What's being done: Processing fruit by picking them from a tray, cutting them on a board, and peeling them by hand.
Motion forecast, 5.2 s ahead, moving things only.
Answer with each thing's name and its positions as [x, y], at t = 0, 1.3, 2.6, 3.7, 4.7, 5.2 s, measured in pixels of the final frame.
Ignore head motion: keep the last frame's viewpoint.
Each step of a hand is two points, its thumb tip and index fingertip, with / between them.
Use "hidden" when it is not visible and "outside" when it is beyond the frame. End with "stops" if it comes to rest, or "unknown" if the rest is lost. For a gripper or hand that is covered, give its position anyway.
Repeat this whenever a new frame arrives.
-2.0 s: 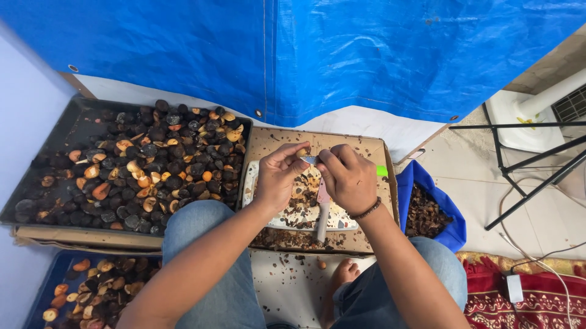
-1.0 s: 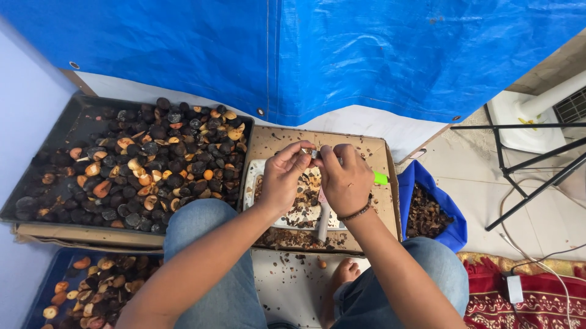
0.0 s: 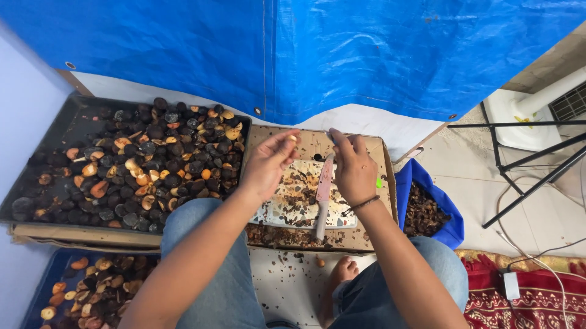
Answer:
small green-handled knife: [355, 160] [320, 188] [300, 201] stops
large pink-bladed knife: [323, 195] [323, 195] [314, 181] [329, 179] stops
dark round fruit: hidden hidden hidden [273, 138] [316, 185] [312, 187]
left hand: [289, 143]/[294, 130] [93, 308]/[81, 308] [183, 141]/[189, 135] [268, 141]/[276, 135] [313, 190]/[314, 179] [311, 190]/[310, 188]
right hand: [336, 147]/[332, 130] [320, 195]/[319, 183] [310, 201]/[322, 198] [332, 203]/[337, 196] [337, 206]/[338, 189] [336, 207]/[336, 189]

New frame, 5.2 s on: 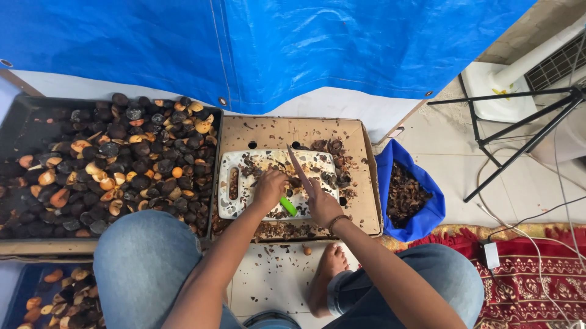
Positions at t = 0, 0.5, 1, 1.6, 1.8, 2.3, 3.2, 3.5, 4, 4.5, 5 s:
large pink-bladed knife: [303, 177] [308, 176] [307, 179] [298, 182] [290, 180] [288, 181] [283, 173] [277, 169] [271, 156] [277, 161] [275, 162]
dark round fruit: [287, 181] [294, 184] [297, 182] [183, 117] [53, 173] hidden hidden hidden hidden hidden hidden
left hand: [287, 183]/[286, 181] [264, 153]/[242, 133] [294, 188]/[296, 188] [182, 133]/[187, 119] [61, 182]/[54, 171] [26, 322]/[12, 327] [47, 141]/[27, 130] [127, 115]/[131, 102] [164, 107]/[168, 98] [155, 111]/[156, 102] [134, 117]/[134, 116]
right hand: [312, 200]/[312, 180] [316, 195]/[317, 181] [315, 201]/[317, 191] [309, 208]/[308, 190] [304, 213]/[303, 187] [301, 210]/[301, 187] [296, 210]/[297, 180] [291, 197]/[294, 174] [285, 184]/[285, 159] [287, 187]/[289, 166] [292, 197]/[287, 166]

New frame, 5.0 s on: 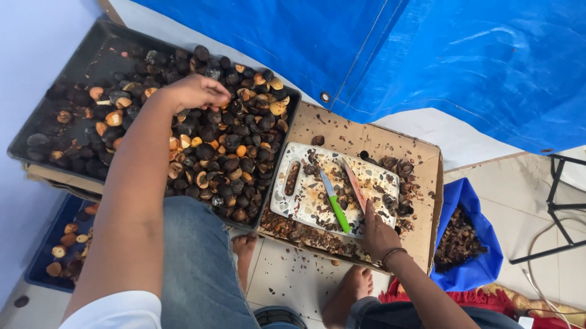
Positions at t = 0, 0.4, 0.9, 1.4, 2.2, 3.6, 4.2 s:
large pink-bladed knife: [358, 190] [361, 195] [362, 195] [363, 197] [367, 196] [373, 203] [369, 199]
dark round fruit: hidden hidden hidden hidden [260, 146] [356, 199] [355, 199]
left hand: [227, 100]/[225, 96] [242, 143]/[249, 124] [209, 120]/[212, 121] [215, 176]/[223, 153] [255, 162]/[267, 142] [359, 204]/[359, 190] [358, 204]/[359, 188]
right hand: [367, 237]/[371, 200] [371, 238]/[374, 205] [371, 240]/[376, 207] [368, 242]/[377, 208] [375, 226]/[378, 211] [374, 231]/[374, 234] [371, 228]/[373, 234]

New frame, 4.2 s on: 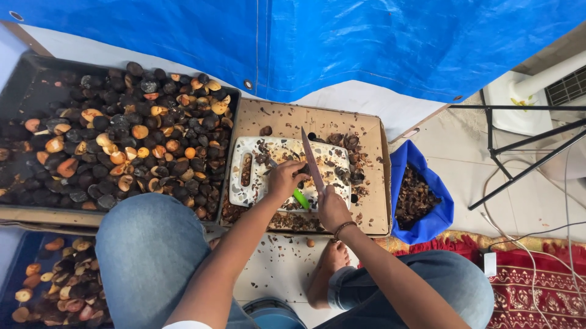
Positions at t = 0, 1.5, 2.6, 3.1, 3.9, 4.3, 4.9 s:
large pink-bladed knife: [314, 169] [311, 169] [305, 156] [302, 150] [299, 162] [321, 176] [297, 148]
dark round fruit: [303, 172] [303, 172] [300, 164] [301, 158] [285, 151] [280, 158] [263, 162]
left hand: [306, 176]/[304, 162] [305, 175]/[302, 169] [300, 166]/[297, 162] [304, 164]/[298, 158] [291, 156]/[283, 143] [285, 170]/[280, 147] [278, 166]/[271, 160]
right hand: [320, 193]/[324, 199] [317, 193]/[321, 194] [312, 181]/[313, 180] [310, 180]/[311, 180] [306, 187]/[312, 187] [319, 180]/[321, 175] [299, 171]/[303, 165]

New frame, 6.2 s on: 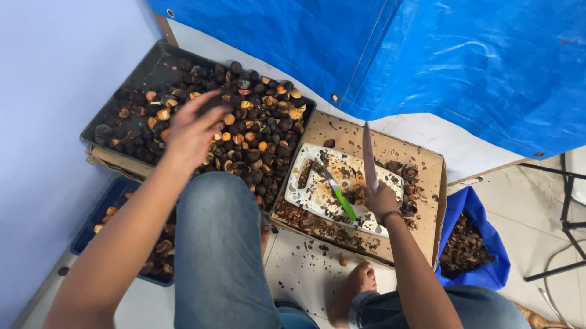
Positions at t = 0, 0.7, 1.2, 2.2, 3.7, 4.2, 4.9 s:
large pink-bladed knife: [370, 165] [351, 172] [355, 170] [355, 175] [373, 184] [362, 179] [360, 179]
dark round fruit: hidden hidden hidden [225, 162] [356, 183] stops
left hand: [223, 113]/[215, 96] [146, 221]/[133, 225] [153, 196]/[143, 187] [229, 164]/[228, 155] [355, 187]/[362, 178] [351, 185]/[352, 175] [352, 183]/[353, 178]
right hand: [361, 188]/[369, 190] [352, 194]/[362, 193] [355, 194]/[367, 194] [358, 197]/[368, 196] [368, 204]/[370, 210] [361, 203]/[364, 210] [360, 205]/[363, 211]

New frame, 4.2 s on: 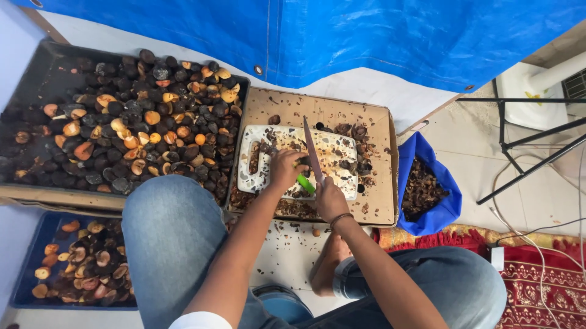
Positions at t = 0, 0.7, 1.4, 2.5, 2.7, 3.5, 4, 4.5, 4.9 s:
large pink-bladed knife: [314, 158] [313, 158] [308, 156] [331, 149] [333, 152] [325, 147] [322, 147] [323, 148] [324, 152]
dark round fruit: [305, 162] [305, 162] [306, 164] [319, 159] [321, 150] hidden hidden hidden hidden
left hand: [305, 166]/[304, 154] [305, 164]/[306, 158] [304, 164]/[306, 160] [317, 164]/[322, 157] [317, 153]/[326, 150] [96, 234]/[90, 237] [99, 247]/[80, 264] [219, 195]/[214, 186] [203, 192]/[204, 189]
right hand: [317, 184]/[322, 190] [318, 184]/[322, 189] [317, 184]/[319, 184] [331, 174]/[337, 172] [333, 175]/[338, 174] [326, 176]/[333, 175] stops

